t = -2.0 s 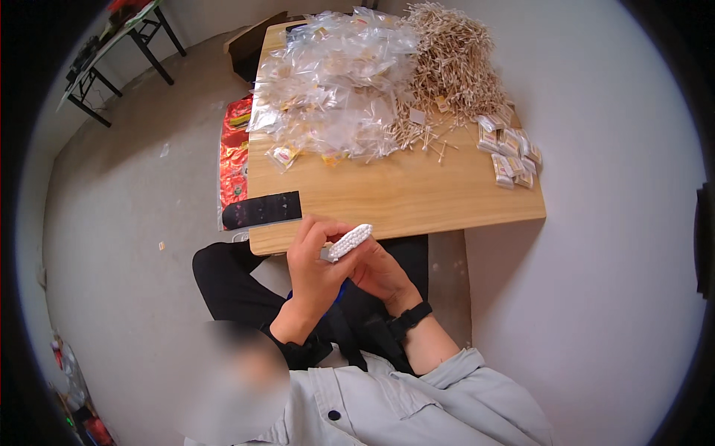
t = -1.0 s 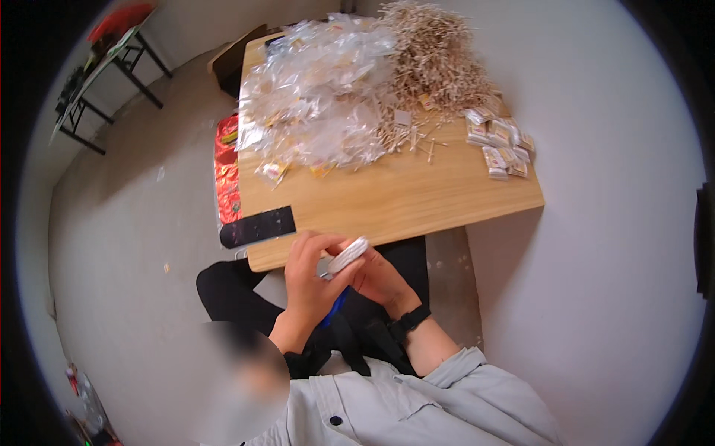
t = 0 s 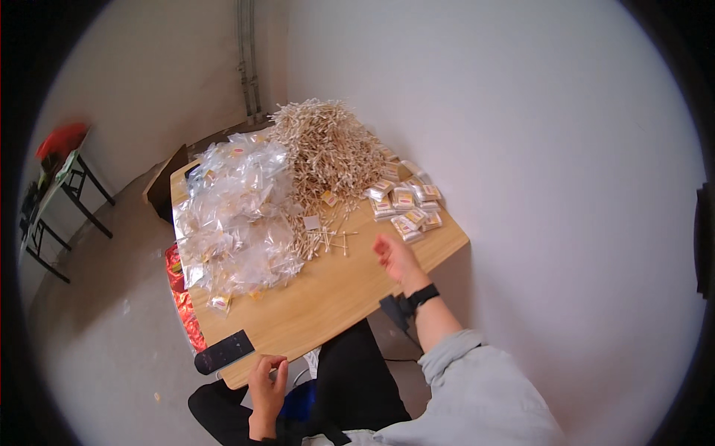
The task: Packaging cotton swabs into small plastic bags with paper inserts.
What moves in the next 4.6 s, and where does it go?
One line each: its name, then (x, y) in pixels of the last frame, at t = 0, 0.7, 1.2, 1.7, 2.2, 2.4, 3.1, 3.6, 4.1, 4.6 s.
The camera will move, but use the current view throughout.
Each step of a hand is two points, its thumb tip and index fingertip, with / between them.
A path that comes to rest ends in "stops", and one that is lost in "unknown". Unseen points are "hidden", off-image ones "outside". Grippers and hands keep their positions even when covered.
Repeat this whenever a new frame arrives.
small clear plastic bag: hidden (297, 268) (310, 290) (280, 351) (244, 348) (242, 347) (268, 374) (262, 380) (260, 372) (230, 382)
left hand: (284, 363)/(282, 362) (274, 362)/(273, 363) (275, 356)/(278, 358) (263, 363)/(268, 365) (257, 364)/(259, 364) (261, 365)/(262, 365) (277, 381)/(252, 352) (279, 383)/(251, 353) (273, 379)/(245, 353) (246, 388)/(220, 365)
right hand: (382, 234)/(379, 237) (309, 271)/(320, 264) (328, 289)/(329, 289) (295, 337)/(293, 331) (256, 365)/(255, 356) (255, 360)/(256, 356) (268, 366)/(266, 366) (262, 377)/(262, 376) (261, 363)/(263, 362) (269, 348)/(267, 352)

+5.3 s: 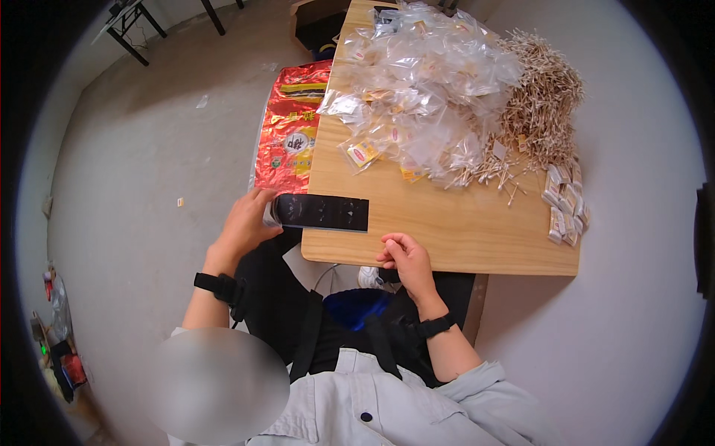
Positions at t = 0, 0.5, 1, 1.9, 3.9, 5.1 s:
small clear plastic bag: (269, 212) (275, 211) (308, 213) (277, 211) (298, 209) (298, 209)
bunch of cotton swabs: hidden hidden hidden (509, 183) (488, 209) (439, 203)
left hand: (277, 228)/(275, 193) (284, 229)/(285, 188) (316, 236)/(323, 192) (262, 217)/(264, 222) (433, 271)/(446, 231) (389, 233)/(389, 228)
right hand: (389, 240)/(381, 240) (388, 240)/(380, 239) (388, 240)/(381, 239) (384, 239)/(374, 237) (479, 219)/(488, 211) (440, 212)/(447, 205)

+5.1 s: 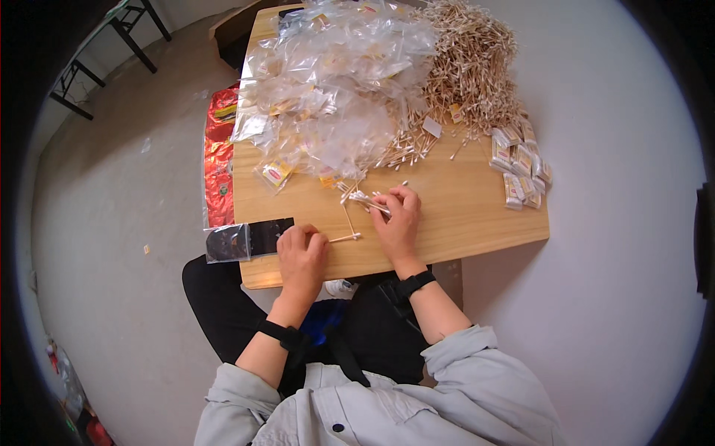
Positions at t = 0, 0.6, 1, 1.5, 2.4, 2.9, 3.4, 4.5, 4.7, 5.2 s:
bunch of cotton swabs: (366, 202) (357, 220) (355, 231) (351, 230) (345, 230) (350, 233) (348, 235) (346, 239) (344, 238) (349, 229)
left hand: (324, 244)/(321, 239) (361, 249)/(351, 212) (365, 260)/(346, 220) (369, 257)/(352, 216) (372, 257)/(355, 218) (372, 256)/(354, 217) (367, 274)/(350, 227) (362, 282)/(343, 232) (361, 280)/(342, 232) (367, 280)/(344, 212)
right hand: (376, 209)/(381, 200) (357, 213)/(354, 200) (363, 198)/(365, 194) (359, 210)/(355, 206) (323, 175)/(329, 169) (372, 204)/(374, 196) (358, 216)/(357, 211) (346, 205)/(348, 193) (348, 208)/(346, 198) (381, 212)/(382, 202)

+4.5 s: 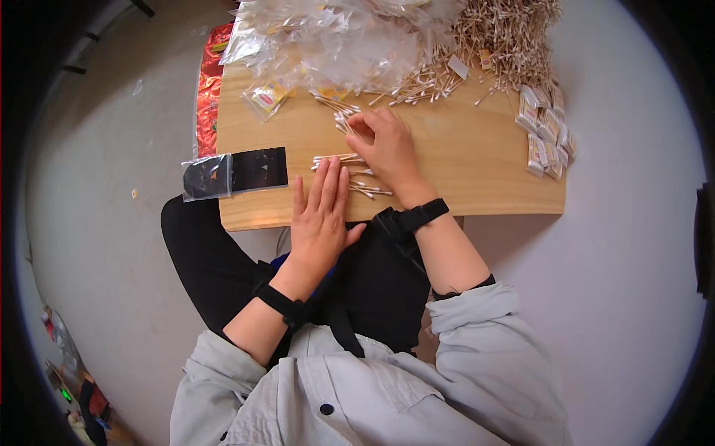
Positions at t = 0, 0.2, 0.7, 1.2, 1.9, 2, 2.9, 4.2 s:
bunch of cotton swabs: (346, 175) (345, 174) (351, 164) (349, 165) (349, 164) (352, 160) (347, 169) (347, 158)
left hand: (361, 228)/(343, 168) (360, 226)/(342, 167) (367, 226)/(347, 144) (367, 224)/(347, 143) (360, 227)/(344, 145) (366, 222)/(353, 134) (366, 221)/(341, 145) unknown
right hand: (351, 137)/(353, 124) (353, 141)/(351, 129) (391, 149)/(393, 137) (367, 153)/(368, 147) (374, 142)/(371, 138) (379, 142)/(376, 137) (363, 129)/(367, 128) (369, 171)/(376, 166)

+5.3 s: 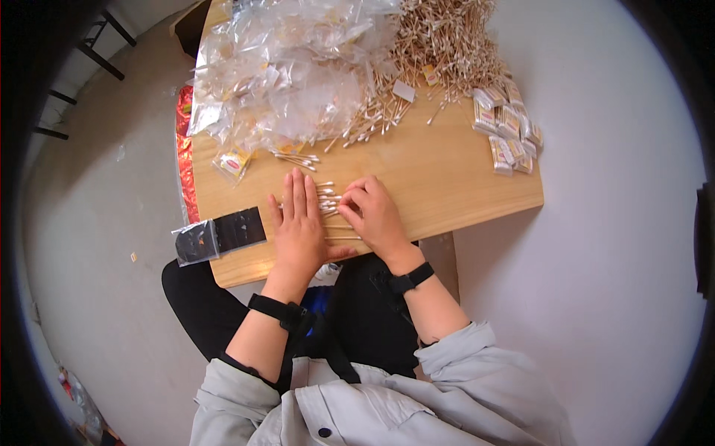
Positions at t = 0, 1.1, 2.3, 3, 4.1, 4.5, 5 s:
right hand: (342, 208)/(348, 204) (352, 195)/(356, 176) (331, 201)/(333, 196) (323, 173)/(323, 162) (340, 188)/(337, 175) (340, 193)/(341, 190) (338, 191)/(336, 189)

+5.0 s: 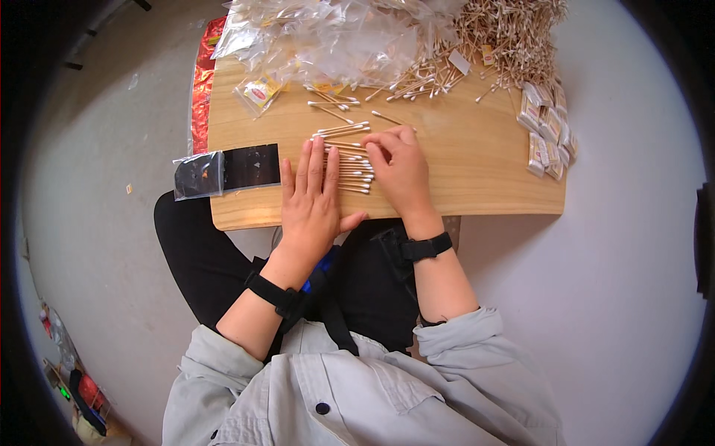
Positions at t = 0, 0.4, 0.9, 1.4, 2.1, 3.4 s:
bunch of cotton swabs: (341, 168) (344, 170) (339, 170) (340, 170) (341, 171) (289, 159)
right hand: (369, 146)/(367, 144) (387, 147)/(384, 133) (382, 141)/(376, 125) (371, 146)/(370, 137) (361, 138)/(356, 134) (323, 127)/(325, 112)

